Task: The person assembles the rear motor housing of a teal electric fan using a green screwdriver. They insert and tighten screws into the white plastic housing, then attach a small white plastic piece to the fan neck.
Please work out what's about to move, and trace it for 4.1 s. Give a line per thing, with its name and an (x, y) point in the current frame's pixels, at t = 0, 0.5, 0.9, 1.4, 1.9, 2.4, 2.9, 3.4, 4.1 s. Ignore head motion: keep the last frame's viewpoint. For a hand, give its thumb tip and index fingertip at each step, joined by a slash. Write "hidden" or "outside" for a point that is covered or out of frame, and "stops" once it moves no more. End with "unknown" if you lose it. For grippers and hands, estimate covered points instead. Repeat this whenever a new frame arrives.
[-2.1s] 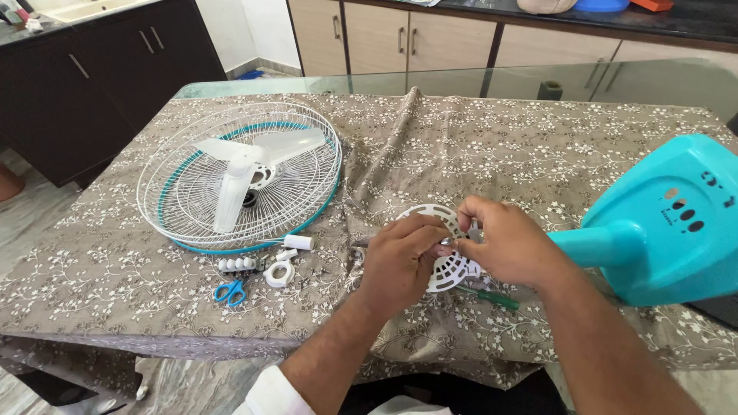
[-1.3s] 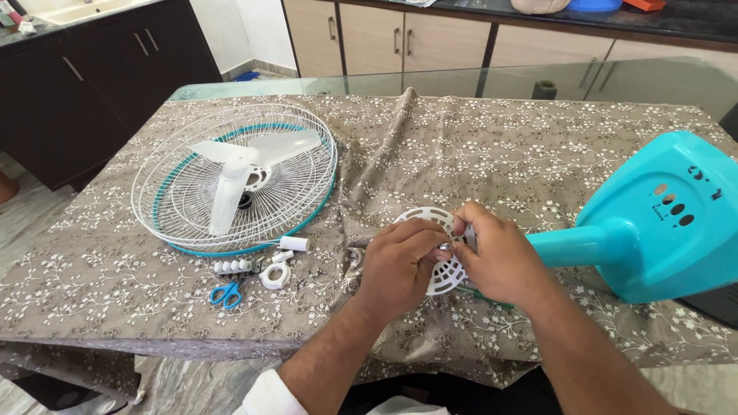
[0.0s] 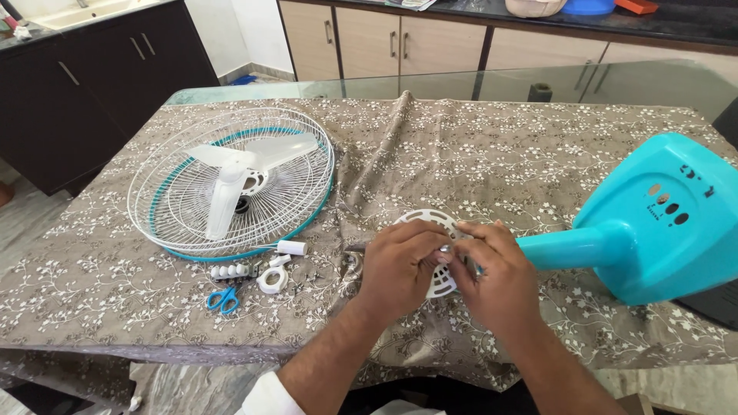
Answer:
left hand: (447, 247)/(448, 242) (439, 259)/(446, 250) (438, 262)/(444, 253) (434, 262)/(440, 254) (432, 262)/(438, 255) (434, 257)/(438, 249) (436, 257)/(442, 248) stops
right hand: (449, 256)/(454, 243) (452, 271)/(461, 246) (450, 265)/(452, 252) (471, 252)/(471, 245) (460, 240)/(463, 234) (451, 242)/(453, 238) (442, 257)/(448, 252) (447, 260)/(451, 251) (454, 261)/(457, 252)

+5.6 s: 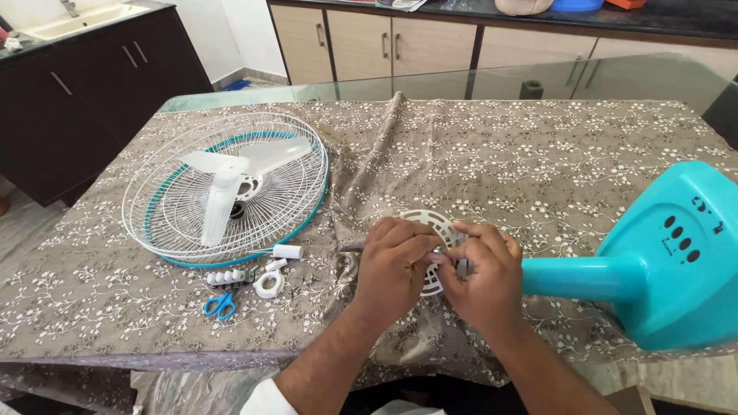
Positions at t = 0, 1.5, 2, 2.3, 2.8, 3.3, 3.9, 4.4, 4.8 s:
teal fan stand with white motor housing: (586, 278) (584, 274) (577, 265) (577, 267) (576, 263) (571, 256) (568, 262) (574, 251) (563, 243)
left hand: (435, 252)/(439, 243) (431, 239)/(438, 233) (433, 214)/(431, 209) (436, 220)/(427, 202) (433, 264)/(385, 196) (434, 261)/(376, 200) (432, 230)/(411, 192) (435, 224)/(435, 218) (429, 221)/(426, 218)
right hand: (439, 258)/(452, 256) (443, 259)/(442, 242) (424, 289)/(436, 219) (437, 270)/(439, 222) (435, 264)/(439, 219) (430, 268)/(429, 222) (427, 276)/(433, 231) (440, 267)/(440, 227) (440, 263)/(436, 225)

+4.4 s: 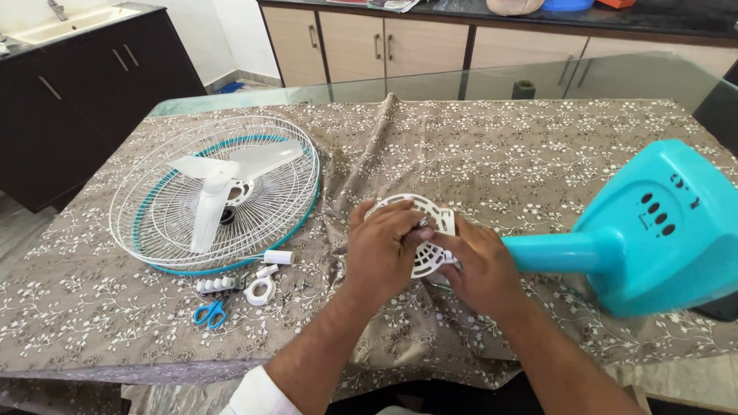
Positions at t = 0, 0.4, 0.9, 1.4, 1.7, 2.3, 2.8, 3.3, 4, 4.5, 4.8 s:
green screwdriver: hidden hidden hidden (460, 292) (488, 272) (441, 232) (427, 236) (422, 244) (472, 224) (469, 249) (476, 262)
left hand: (427, 227)/(428, 221) (422, 224)/(419, 221) (419, 226)/(422, 224) (420, 225)/(424, 224) (419, 224)/(424, 224) (417, 225)/(425, 214) (399, 239)/(421, 200) (397, 247)/(418, 198) (435, 244)/(428, 221) (428, 251)/(427, 244) (431, 257)/(430, 247)
right hand: (434, 270)/(433, 230) (435, 266)/(430, 228) (434, 273)/(453, 231) (467, 304)/(462, 286) (489, 276)/(489, 263) (427, 239)/(432, 217) (436, 244)/(436, 234) (444, 246)/(436, 227) (438, 227)/(439, 237) (436, 254)/(429, 242) (441, 254)/(440, 252)

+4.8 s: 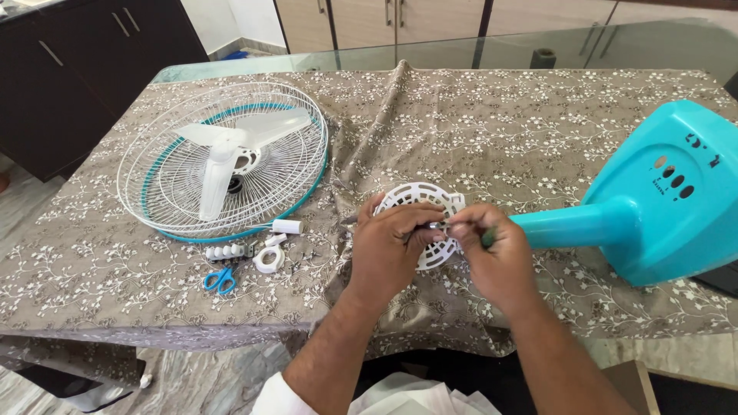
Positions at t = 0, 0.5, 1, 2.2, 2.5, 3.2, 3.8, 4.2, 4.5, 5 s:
teal fan stand with white motor housing: (580, 225) (580, 224) (577, 224) (562, 222) (560, 224) (562, 227) stops
green screwdriver: (489, 236) (490, 255) (489, 253) (504, 249) (481, 257) (431, 275) (459, 263) (433, 230) (437, 227) (427, 240)
left hand: (444, 229)/(443, 219) (430, 212)/(418, 199) (394, 224)/(414, 232) (416, 242)/(427, 241) (409, 241)/(422, 252) (411, 256)/(419, 269) (414, 258)/(428, 268) (414, 261)/(426, 273) (417, 262)/(427, 274) (417, 263)/(422, 282)
right hand: (453, 228)/(452, 226) (467, 242)/(458, 237) (468, 247)/(454, 241) (482, 226)/(483, 230) (425, 244)/(431, 245) (432, 244)/(433, 244) (442, 235)/(448, 235) (411, 234)/(413, 232) (422, 233)/(423, 231) (410, 245)/(411, 246)

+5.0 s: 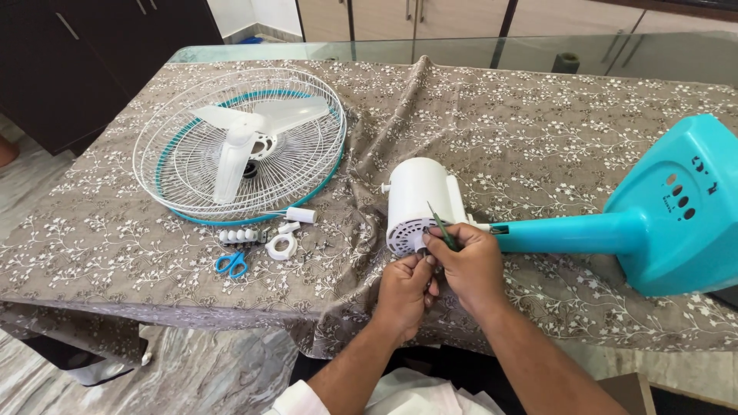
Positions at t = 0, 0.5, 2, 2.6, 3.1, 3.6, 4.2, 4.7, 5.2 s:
green screwdriver: (445, 234) (438, 234) (444, 231) (450, 258) (445, 258) (446, 263) (444, 270) (449, 268) (454, 272)
right hand: (428, 238)/(428, 239) (423, 235)/(428, 242) (422, 239)/(447, 238) (443, 262)/(449, 245) (441, 263)/(446, 253) (454, 255)/(446, 262) (446, 255)/(434, 262) (443, 256)/(445, 265) (449, 254)/(448, 266)

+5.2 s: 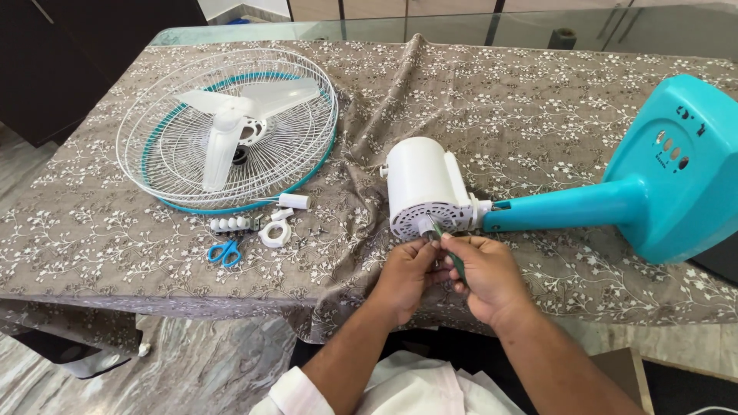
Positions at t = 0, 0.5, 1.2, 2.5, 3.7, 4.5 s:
green screwdriver: (453, 256) (446, 255) (433, 252) (425, 255) (421, 260) (451, 246)
left hand: (437, 241)/(447, 252) (430, 243)/(422, 259) (438, 271)/(449, 298) (417, 264)/(437, 274) (425, 274)/(431, 286) (274, 226)/(271, 213)
right hand: (448, 238)/(447, 250) (445, 234)/(444, 249) (438, 233)/(437, 246) (422, 233)/(425, 249) (415, 249)/(418, 264) (437, 257)/(444, 249)

